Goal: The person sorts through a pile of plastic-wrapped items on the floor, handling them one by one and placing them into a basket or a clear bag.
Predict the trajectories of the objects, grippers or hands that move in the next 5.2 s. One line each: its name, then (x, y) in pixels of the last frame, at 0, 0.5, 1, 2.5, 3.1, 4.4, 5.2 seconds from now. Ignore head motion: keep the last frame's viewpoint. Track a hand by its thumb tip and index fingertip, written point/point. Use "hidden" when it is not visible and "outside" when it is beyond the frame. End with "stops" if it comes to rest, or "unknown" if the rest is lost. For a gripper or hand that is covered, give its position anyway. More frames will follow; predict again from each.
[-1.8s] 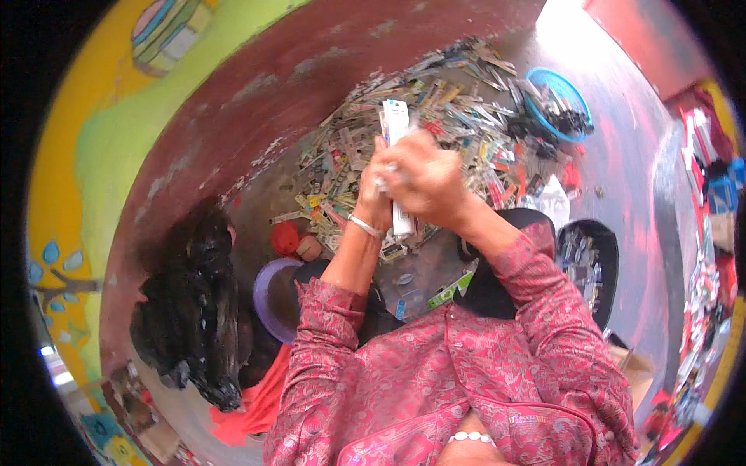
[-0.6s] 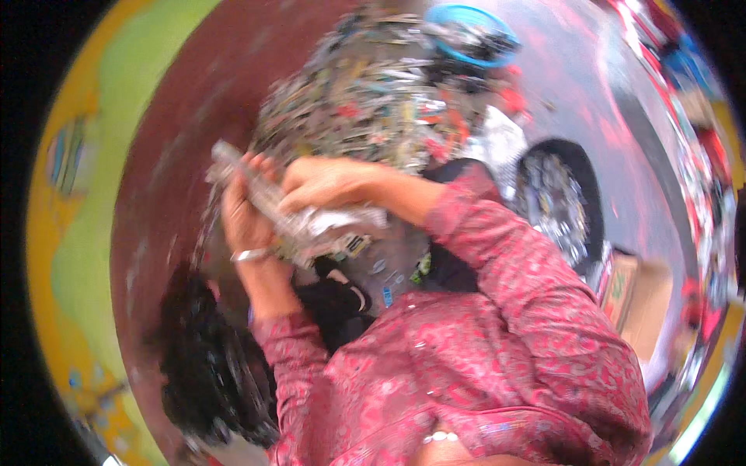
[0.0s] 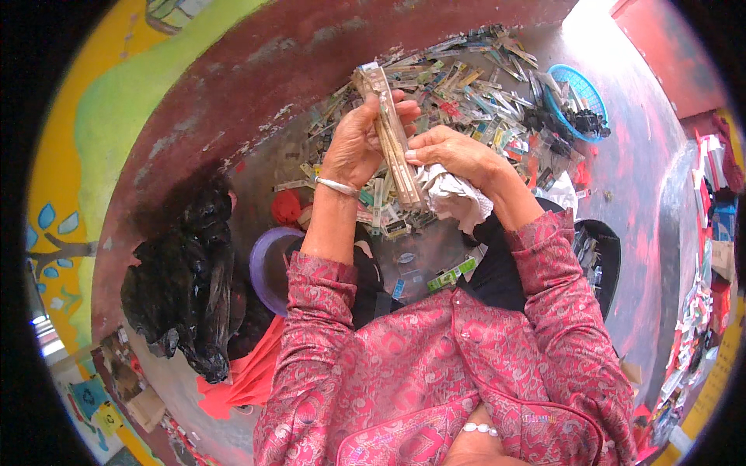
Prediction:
stack of beige plastic-wrapped packets: (390, 136) (411, 63) (583, 67) (535, 229) (545, 216) (524, 234) (517, 233)
off-white cloth rag: (455, 196) (422, 174) (495, 113) (417, 159) (424, 162) (420, 169) (414, 170)
clear plastic bag: (557, 196) (557, 196) (557, 196) (557, 196) (557, 196) (557, 196) (539, 215)
left hand: (367, 95)/(398, 96) (342, 74)/(377, 62) (467, 88)/(477, 87) (402, 153)/(405, 152) (410, 158)/(415, 157) (409, 160)/(412, 158) (396, 155)/(405, 159)
right hand: (406, 153)/(410, 169) (398, 121)/(404, 120) (568, 58)/(556, 57) (533, 234)/(529, 240) (543, 203)/(540, 207) (540, 228)/(528, 241) (509, 246)/(519, 242)

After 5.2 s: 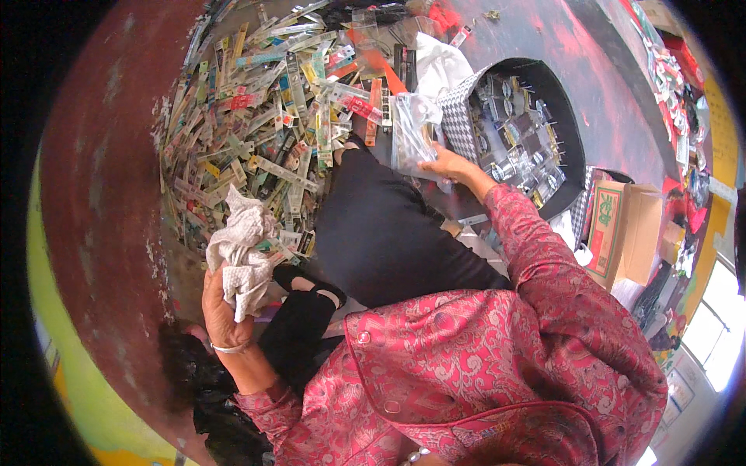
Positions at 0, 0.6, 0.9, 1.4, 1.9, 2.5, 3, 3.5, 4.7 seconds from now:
off-white cloth rag: (241, 248) (240, 247) (233, 249) (214, 259) (221, 256) (225, 251) (230, 250) (236, 244) (269, 108)
clear plastic bag: (416, 134) (415, 136) (417, 138) (413, 130) (423, 113) (399, 137) (422, 79) (424, 82) (387, 68)
left hand: (213, 263)/(225, 249) (218, 262)/(227, 249) (216, 265)/(224, 252) (202, 274)/(208, 262) (206, 273)/(213, 262) (213, 268)/(223, 258) (219, 268)/(227, 255) (219, 254)/(228, 244) (231, 269)/(233, 263)
right hand: (420, 167)/(431, 146) (432, 145)/(421, 122) (433, 132)/(432, 125) (427, 127)/(433, 79) (443, 97)/(445, 97) (422, 131)/(422, 133) (440, 76)/(441, 79) (441, 67)/(445, 64) (235, 86)/(228, 103)

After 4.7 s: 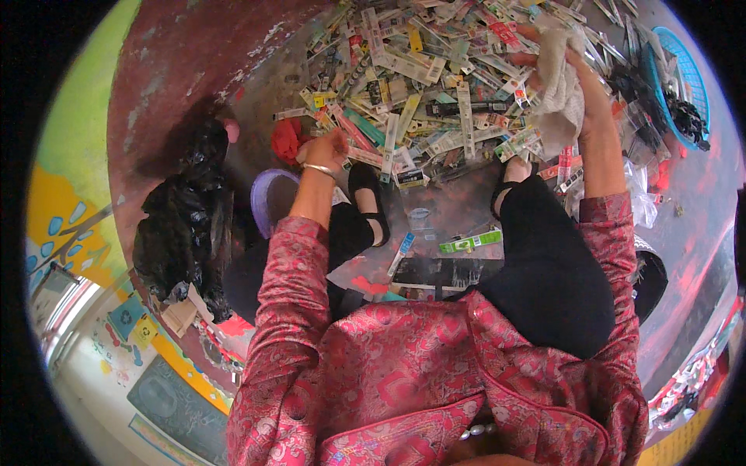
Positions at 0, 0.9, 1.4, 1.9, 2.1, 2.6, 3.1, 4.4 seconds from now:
off-white cloth rag: (556, 91) (456, 75) (455, 74) (427, 46) (471, 75) (476, 97) (471, 123) (589, 151)
left hand: (336, 122)/(343, 119) (411, 70)/(410, 66) (368, 43)/(395, 34) outside (384, 19)/(451, 26) (437, 59)/(471, 67) (405, 85)/(423, 82) (400, 143)/(383, 142)
right hand: (562, 46)/(534, 39) (515, 70)/(512, 68) (525, 68)/(512, 61) (528, 91)/(508, 71) (505, 84)/(485, 64) (509, 112)/(520, 42) (457, 96)/(451, 109) (612, 139)/(605, 132)

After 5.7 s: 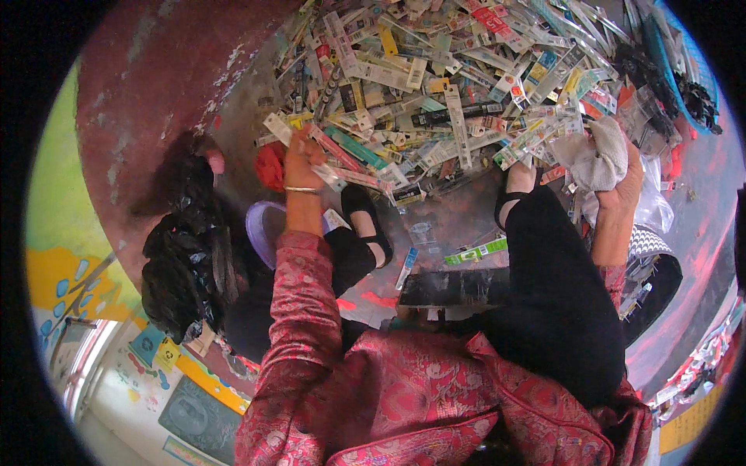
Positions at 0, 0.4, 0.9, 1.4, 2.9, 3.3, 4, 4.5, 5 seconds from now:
off-white cloth rag: (592, 155) (592, 155) (584, 155) (590, 156) (596, 160) (597, 161) (592, 157) (608, 162) (606, 168)
bunch of pink and white plastic-wrapped packets: (303, 151) (374, 116) (390, 106) (316, 77) (467, 150) (431, 98) (357, 141) (375, 174) (433, 146)
left hand: (304, 133)/(314, 126) (385, 110)/(380, 102) (386, 117)/(377, 105) (316, 90)/(314, 85) (461, 158)/(457, 142) (425, 106)/(423, 90) (360, 131)/(369, 117) (360, 139)/(371, 141) (425, 118)/(420, 127)
right hand: (623, 136)/(609, 121) (623, 138)/(609, 125) (613, 137)/(601, 126) (619, 139)/(604, 122) (626, 145)/(612, 129) (626, 146)/(612, 131) (623, 142)/(608, 125) (637, 148)/(624, 125) (638, 151)/(625, 131)

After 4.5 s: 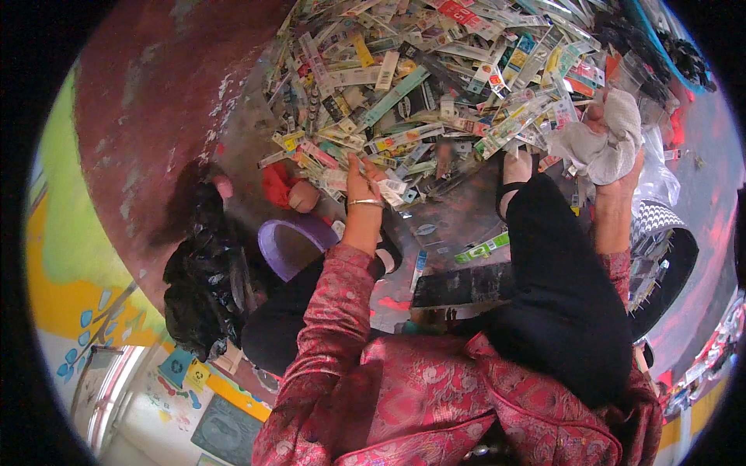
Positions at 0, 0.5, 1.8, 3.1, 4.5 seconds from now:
off-white cloth rag: (600, 139) (600, 146) (586, 145) (595, 147) (588, 149)
bunch of pink and white plastic-wrapped packets: (373, 183) (427, 147) (425, 116) (327, 101) (374, 107)
left hand: (354, 151)/(365, 151) (415, 121)/(413, 130) (433, 119)/(425, 119) (344, 111)/(343, 111) (355, 94)/(364, 95)
right hand: (629, 119)/(611, 96) (631, 122)/(614, 103) (616, 119)/(601, 104) (624, 125)/(604, 105) (614, 122)/(596, 102)

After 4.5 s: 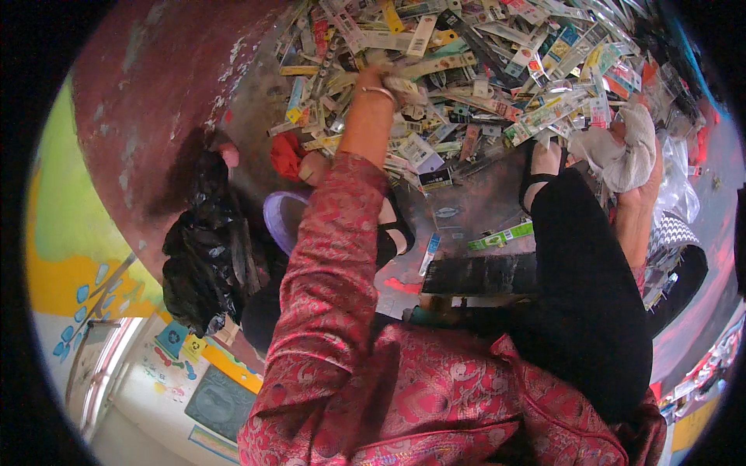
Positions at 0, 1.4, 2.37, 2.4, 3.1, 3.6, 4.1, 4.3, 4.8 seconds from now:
off-white cloth rag: (618, 149) (215, 273) (448, 327) (462, 326) (522, 323) (564, 319) (486, 357) (475, 313) (301, 364)
bunch of pink and white plastic-wrapped packets: (394, 84) (356, 347) (263, 239) (273, 224) (332, 336) (357, 353) (352, 317) (356, 317) (348, 374)
left hand: (374, 69)/(383, 71) (387, 380)/(419, 337) (220, 218)/(264, 127) (222, 220)/(268, 130) (348, 389)/(426, 313) (385, 405)/(451, 329) (332, 310)/(413, 283) (333, 371)/(408, 309) (366, 393)/(392, 337)
right hand: (645, 126)/(629, 103) (174, 284)/(157, 244) (349, 306)/(386, 256) (356, 300)/(394, 244) (456, 283)/(471, 243) unknown

